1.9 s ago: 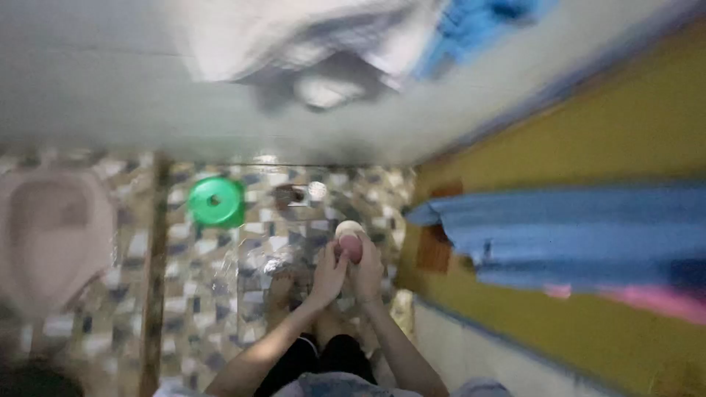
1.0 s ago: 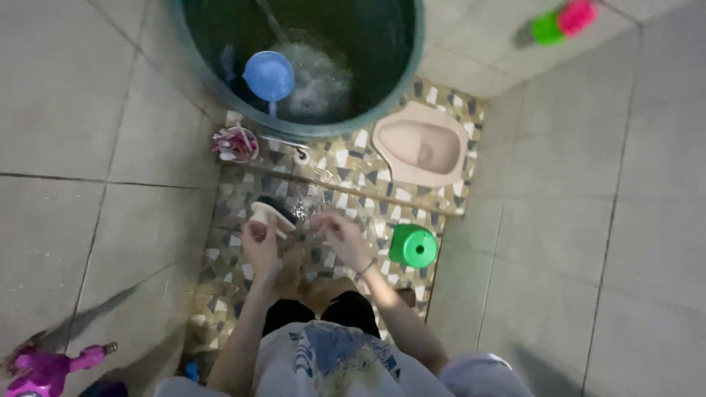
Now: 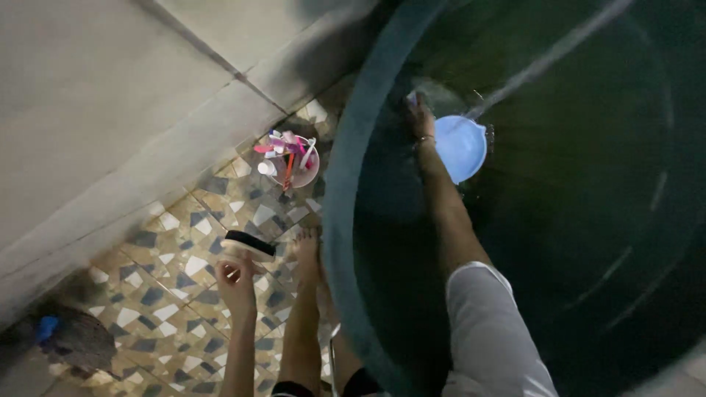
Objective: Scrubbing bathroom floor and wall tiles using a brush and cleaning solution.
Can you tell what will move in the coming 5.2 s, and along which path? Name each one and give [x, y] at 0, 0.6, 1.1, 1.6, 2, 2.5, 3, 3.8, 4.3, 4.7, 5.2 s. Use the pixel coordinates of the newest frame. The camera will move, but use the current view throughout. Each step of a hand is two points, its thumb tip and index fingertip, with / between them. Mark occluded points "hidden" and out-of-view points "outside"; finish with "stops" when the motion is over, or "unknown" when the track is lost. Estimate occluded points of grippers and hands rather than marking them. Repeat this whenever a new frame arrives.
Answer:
cream scrub brush with dark bristles: [247, 248] [254, 251] [235, 267] [206, 346] outside outside outside outside outside outside outside
light blue plastic water dipper: [458, 148] [415, 189] [413, 190] [438, 371] outside outside outside outside outside outside outside
left hand: [245, 254]/[240, 268] [249, 257]/[245, 268] [226, 277]/[225, 285] [213, 347]/[188, 341] outside outside outside outside outside outside outside
right hand: [403, 127]/[402, 109] [444, 176]/[455, 177] [438, 211]/[440, 227] outside outside outside outside outside outside outside outside

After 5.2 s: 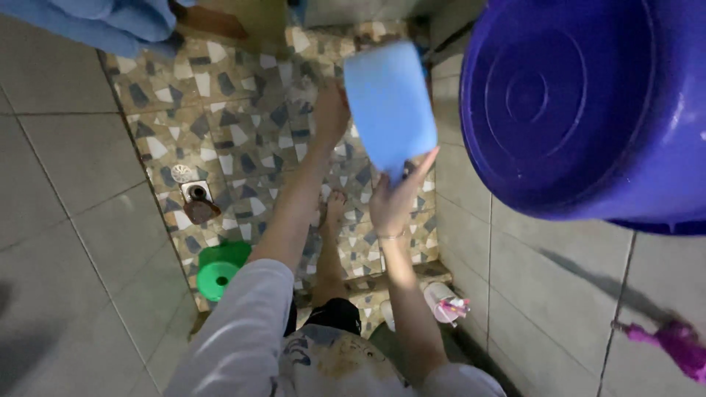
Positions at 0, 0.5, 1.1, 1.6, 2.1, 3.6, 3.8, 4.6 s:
cream scrub brush with dark bristles: [341, 97] [422, 202] [449, 316] [432, 316] [431, 315] [378, 213] [343, 194] hidden
light blue plastic water dipper: [389, 107] [484, 293] outside [419, 355] [432, 359] [443, 293] [417, 255] [372, 243]
left hand: [347, 95]/[339, 89] [424, 215]/[418, 192] [451, 322]/[450, 306] [432, 316]/[433, 306] [431, 317]/[430, 307] [381, 212]/[378, 204] [351, 202]/[340, 183] [320, 232]/[309, 214]
right hand: [387, 172]/[438, 150] [462, 323]/[507, 334] outside [415, 377]/[403, 376] [419, 361]/[409, 352] [432, 329]/[428, 329] [410, 297]/[413, 282] [376, 288]/[399, 268]

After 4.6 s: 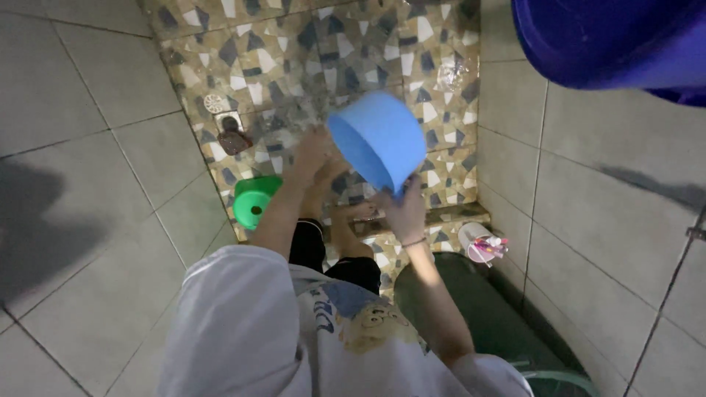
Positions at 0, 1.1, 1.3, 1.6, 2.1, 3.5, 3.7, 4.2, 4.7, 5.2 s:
cream scrub brush with dark bristles: hidden [466, 216] [476, 232] [474, 238] [470, 240] [453, 197] [441, 198] [442, 213] [447, 220] [436, 137]
light blue plastic water dipper: [378, 140] outside [474, 361] [428, 313] [462, 318] outside hidden hidden hidden hidden
translucent soap bottle with black pump: [426, 248] [426, 248] [426, 248] [426, 248] [426, 248] [426, 248] [426, 248] [426, 248] [437, 234] [460, 185]
left hand: [333, 147]/[322, 128] [459, 227]/[470, 206] [473, 241]/[481, 222] [477, 245]/[481, 227] [473, 245]/[474, 227] [457, 202]/[463, 189] [453, 194]/[447, 187] [451, 209]/[448, 212] [460, 217]/[453, 222] [445, 130]/[438, 137]
right hand: [382, 189]/[408, 169] outside [457, 375]/[473, 394] [424, 326]/[431, 333] [456, 315]/[446, 309] outside [519, 381]/[522, 378] [442, 240]/[443, 255] [440, 228]/[444, 247] [467, 178]/[484, 184]

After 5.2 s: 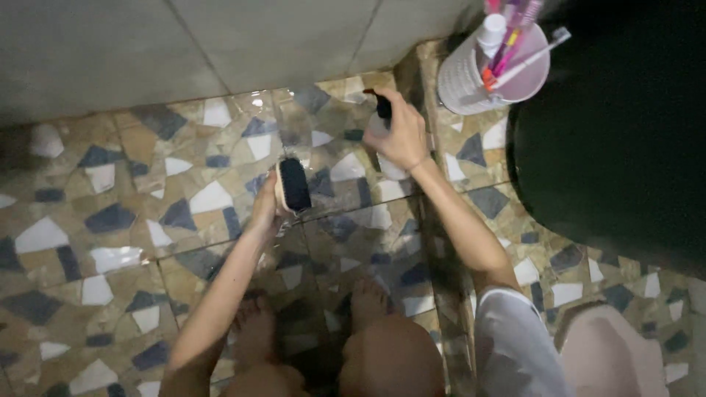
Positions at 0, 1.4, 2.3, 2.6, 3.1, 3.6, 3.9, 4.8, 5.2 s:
cream scrub brush with dark bristles: [292, 185] [325, 154] [388, 118] [333, 83] [326, 86] [358, 76] [254, 101] [323, 113] [307, 87]
translucent soap bottle with black pump: [387, 140] [517, 199] stops
left hand: [274, 172]/[292, 179] [330, 169]/[320, 147] [353, 151]/[363, 141] [301, 160]/[303, 153] [284, 123]/[286, 119] [235, 141]/[240, 137] [226, 131]/[232, 127] [254, 131]/[255, 122] [298, 107]/[304, 97]
right hand: [369, 133]/[381, 90] [442, 181]/[477, 173] [385, 119]/[404, 102] [329, 80]/[336, 76] [318, 99]/[319, 88] [352, 82]/[361, 73] [254, 106]/[252, 91] [327, 109]/[336, 93] [307, 103]/[310, 93]

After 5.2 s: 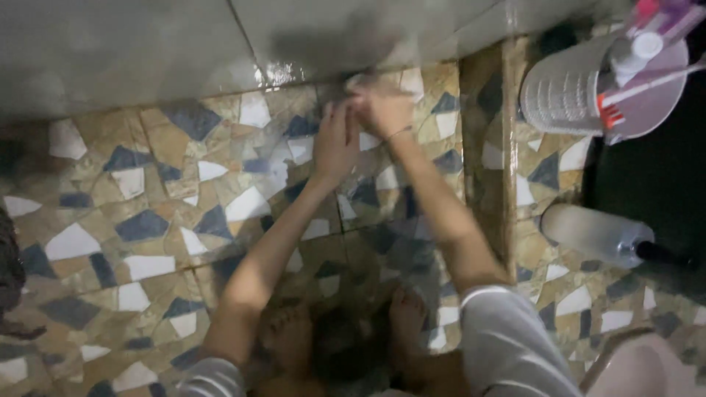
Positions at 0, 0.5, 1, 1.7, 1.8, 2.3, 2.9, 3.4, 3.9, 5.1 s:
cream scrub brush with dark bristles: [365, 89] [420, 77] [395, 106] [309, 100] [301, 98] [373, 94] [213, 116] [291, 105] [141, 190] [80, 161]
left hand: [360, 120]/[367, 108] [437, 112]/[435, 72] [405, 134]/[411, 116] [322, 127]/[307, 99] [321, 127]/[298, 96] [386, 119]/[380, 92] [233, 135]/[213, 114] [322, 141]/[293, 124] [152, 201]/[101, 187] [57, 182]/[46, 161]
right hand: [359, 102]/[362, 90] [421, 76]/[424, 70] [390, 115]/[395, 94] [317, 88]/[320, 74] [311, 93]/[314, 83] [381, 101]/[385, 87] [218, 132]/[204, 112] [287, 108]/[289, 96] [154, 193]/[149, 181] [94, 173]/[99, 168]

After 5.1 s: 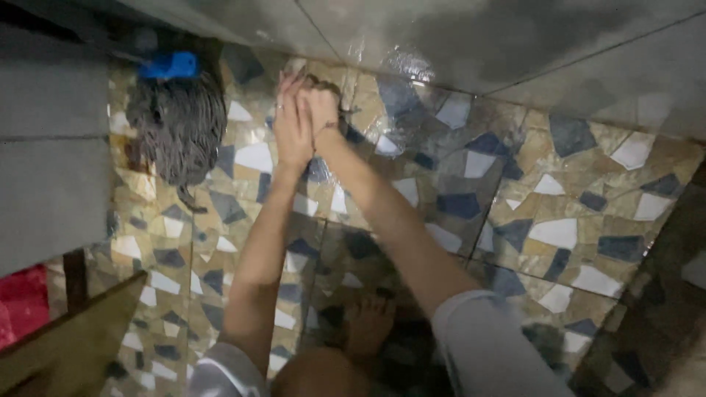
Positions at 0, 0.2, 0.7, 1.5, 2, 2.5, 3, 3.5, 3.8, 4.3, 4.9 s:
cream scrub brush with dark bristles: [310, 88] [356, 164] [364, 77] [479, 98] [688, 103] [447, 84] [529, 72] [460, 96] [500, 77] [441, 91] [689, 76]
left hand: [302, 102]/[301, 80] [356, 184]/[343, 159] [385, 99]/[371, 70] [475, 137]/[475, 124] [597, 144]/[583, 112] [423, 89]/[422, 89] [528, 125]/[467, 74] [462, 113]/[446, 109] [517, 127]/[462, 85] [439, 108]/[428, 107] [665, 158]/[704, 109]
right hand: [304, 101]/[308, 98] [337, 167]/[343, 160] [364, 88]/[365, 68] [469, 113]/[479, 106] [651, 118]/[674, 125] [435, 91]/[443, 87] [486, 79]/[523, 74] [451, 108]/[454, 98] [457, 98]/[485, 89] [416, 105]/[426, 98] [554, 113]/[621, 87]

